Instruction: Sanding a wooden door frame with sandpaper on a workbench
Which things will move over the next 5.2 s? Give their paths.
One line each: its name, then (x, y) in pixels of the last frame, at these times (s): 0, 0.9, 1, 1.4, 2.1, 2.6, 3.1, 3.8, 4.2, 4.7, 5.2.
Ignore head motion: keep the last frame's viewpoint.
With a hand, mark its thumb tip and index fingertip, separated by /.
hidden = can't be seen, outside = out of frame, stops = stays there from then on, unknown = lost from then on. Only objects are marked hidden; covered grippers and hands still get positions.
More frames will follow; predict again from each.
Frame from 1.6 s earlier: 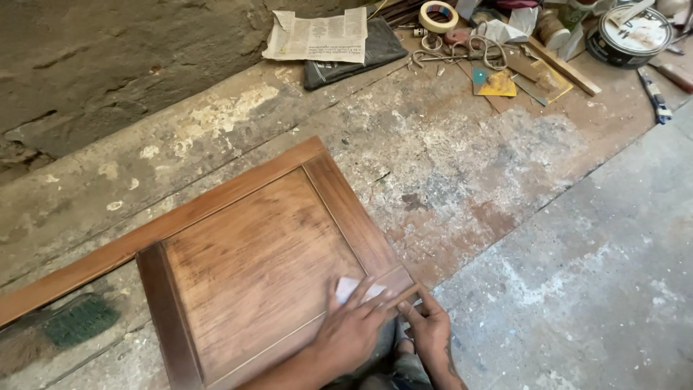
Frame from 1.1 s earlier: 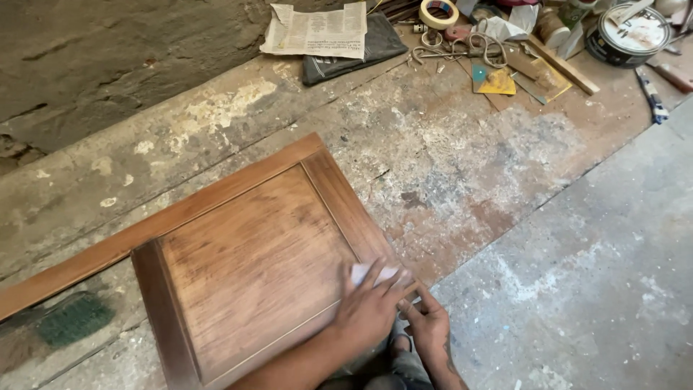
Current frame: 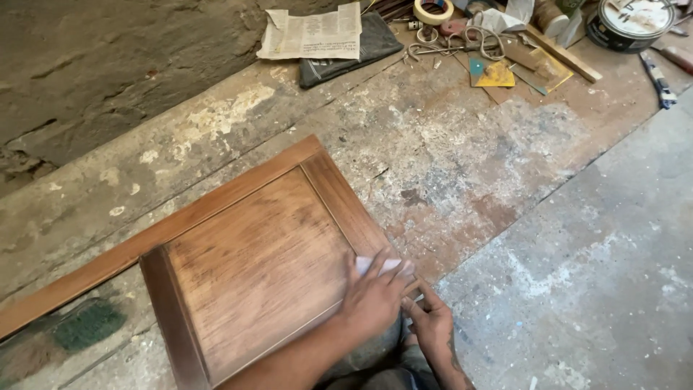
folded pale sandpaper piece: (378, 268) (356, 287) (373, 275) (270, 356) (214, 387) (366, 352) (355, 342) outside outside (289, 387) (307, 389)
left hand: (397, 296)/(406, 278) (384, 314)/(396, 288) (395, 302)/(406, 290) (299, 376)/(308, 368) outside/(205, 389) (362, 352)/(328, 313) (354, 374)/(326, 341) outside/(269, 366) outside outside outside
right hand: (405, 300)/(412, 279) (404, 299)/(415, 277) (405, 300)/(414, 277) (405, 324)/(420, 287) (385, 333)/(363, 301) (385, 349)/(371, 335) (368, 337)/(358, 307) (327, 381)/(313, 344) outside/(291, 356) outside/(297, 362) (314, 385)/(309, 365)

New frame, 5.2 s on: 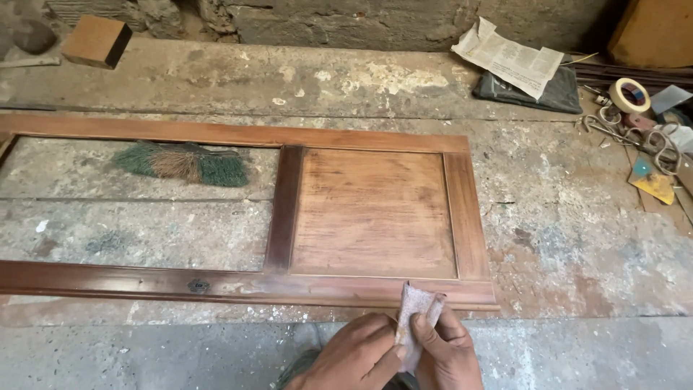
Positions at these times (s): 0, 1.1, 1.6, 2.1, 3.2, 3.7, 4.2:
folded pale sandpaper piece: (417, 320) (424, 303) (485, 297) (452, 295) (439, 296) (399, 293) (337, 297)
left hand: (403, 346)/(404, 341) (266, 261)/(252, 269) stops
right hand: (415, 321)/(415, 305) (449, 308)/(425, 298) (484, 295)/(469, 291) (457, 299)/(443, 294) (439, 289)/(424, 291) (406, 288)/(394, 292) (354, 294)/(342, 297)

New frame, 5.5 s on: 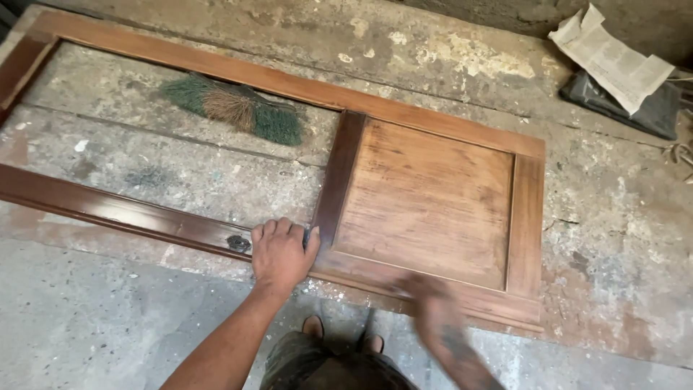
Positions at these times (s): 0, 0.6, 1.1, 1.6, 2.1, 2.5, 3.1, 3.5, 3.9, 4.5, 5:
folded pale sandpaper piece: (401, 290) (442, 298) (336, 265) (603, 333) (531, 327) (519, 298) (455, 284) (455, 284) (450, 283) (468, 291) (500, 289)
left hand: (315, 231)/(298, 236) (316, 231)/(299, 237) (312, 229)/(297, 236) (318, 233)/(310, 222) (441, 320)/(434, 294) (262, 231)/(255, 219) (269, 219)/(259, 214) stops
right hand: (416, 303)/(390, 284) (443, 291)/(425, 291) (347, 282)/(339, 273) (600, 335)/(604, 338) (533, 322)/(531, 311) (511, 300)/(511, 292) (431, 290)/(432, 276) (427, 285)/(428, 272) (430, 285)/(425, 275) (440, 288)/(436, 287) (491, 295)/(486, 286)

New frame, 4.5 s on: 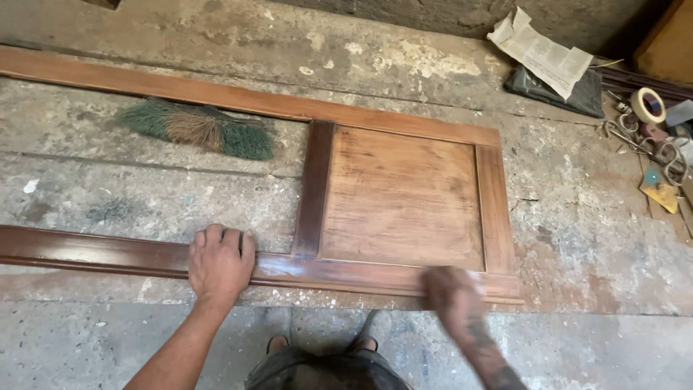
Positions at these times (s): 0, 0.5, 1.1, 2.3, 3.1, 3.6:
folded pale sandpaper piece: (453, 277) (480, 271) (353, 267) (310, 264) (353, 270) (350, 270)
right hand: (426, 280)/(422, 279) (474, 278)/(468, 270) (337, 285)/(332, 288) (312, 280)/(305, 274) (329, 282)/(325, 272) (332, 278)/(329, 269)

